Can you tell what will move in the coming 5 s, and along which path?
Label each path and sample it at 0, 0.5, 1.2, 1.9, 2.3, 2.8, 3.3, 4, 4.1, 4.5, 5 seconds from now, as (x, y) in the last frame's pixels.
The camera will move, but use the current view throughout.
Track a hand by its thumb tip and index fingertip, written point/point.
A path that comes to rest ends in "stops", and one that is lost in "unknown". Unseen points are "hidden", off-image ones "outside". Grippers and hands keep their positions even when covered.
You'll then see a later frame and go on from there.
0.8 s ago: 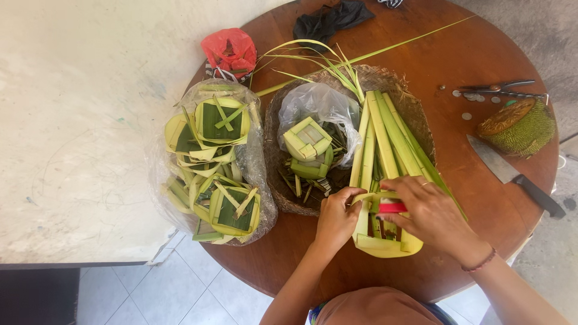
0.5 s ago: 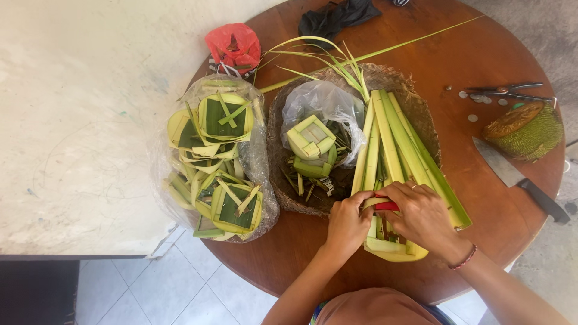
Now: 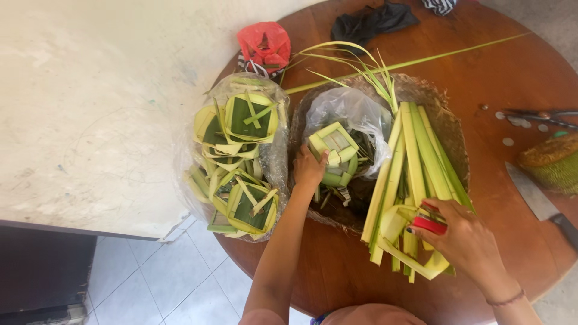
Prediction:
red stapler: (429, 224) (431, 221) (405, 179) (307, 108) (284, 31) (316, 40) outside outside outside (249, 167) (273, 196)
square woven palm-leaf tray stack: (333, 150) (355, 159) (311, 132) (202, 132) (211, 112) (194, 119) (208, 104) (171, 101) (171, 100) (141, 109) (159, 127)
large clear plastic bag of leaf trays: (237, 158) (237, 158) (237, 158) (229, 162) (187, 151) (207, 147) (209, 110) (172, 108) (174, 110) (198, 117) (218, 121)
left hand: (329, 151)/(303, 145) (353, 163)/(329, 153) (310, 138)/(315, 130) (236, 143)/(243, 133) (249, 134)/(259, 119) (208, 181)/(194, 180) (173, 79)/(177, 85) (111, 72)/(120, 72) (127, 76)/(138, 77) (161, 95)/(157, 92) (282, 159)/(286, 161)
right hand: (414, 230)/(430, 203) (416, 224)/(430, 200) (395, 163)/(384, 159) (291, 120)/(303, 112) (266, 40)/(276, 30) (299, 50)/(306, 41) (320, 2)/outside outside (291, 1)/outside (251, 177)/(245, 149) (282, 193)/(272, 178)

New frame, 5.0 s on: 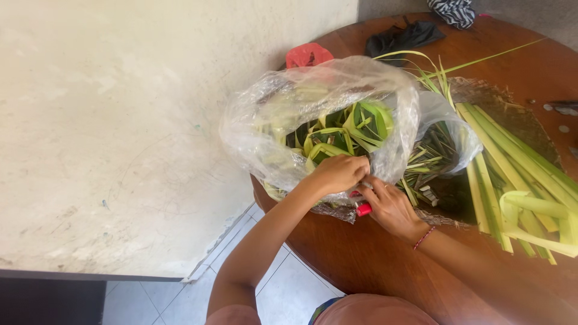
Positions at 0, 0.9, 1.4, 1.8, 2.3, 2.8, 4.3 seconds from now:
red stapler: (363, 208) (352, 204) (369, 221) (365, 235) (371, 241) (374, 242) (431, 260)
square woven palm-leaf tray stack: (371, 124) (398, 130) stops
large clear plastic bag of leaf trays: (323, 134) (320, 145) (328, 156) (332, 165) (338, 170) stops
left hand: (364, 170)/(363, 172) (349, 182)/(335, 149) (314, 162)/(327, 140) (326, 187)/(341, 164) (336, 181)/(342, 174) (316, 162)/(328, 143) (325, 215)/(340, 190)
right hand: (369, 204)/(362, 189) (362, 208)/(351, 195) (380, 230)/(370, 214) (375, 242)/(366, 236) (381, 249)/(373, 240) (378, 255)/(364, 236) (401, 293)/(404, 289)

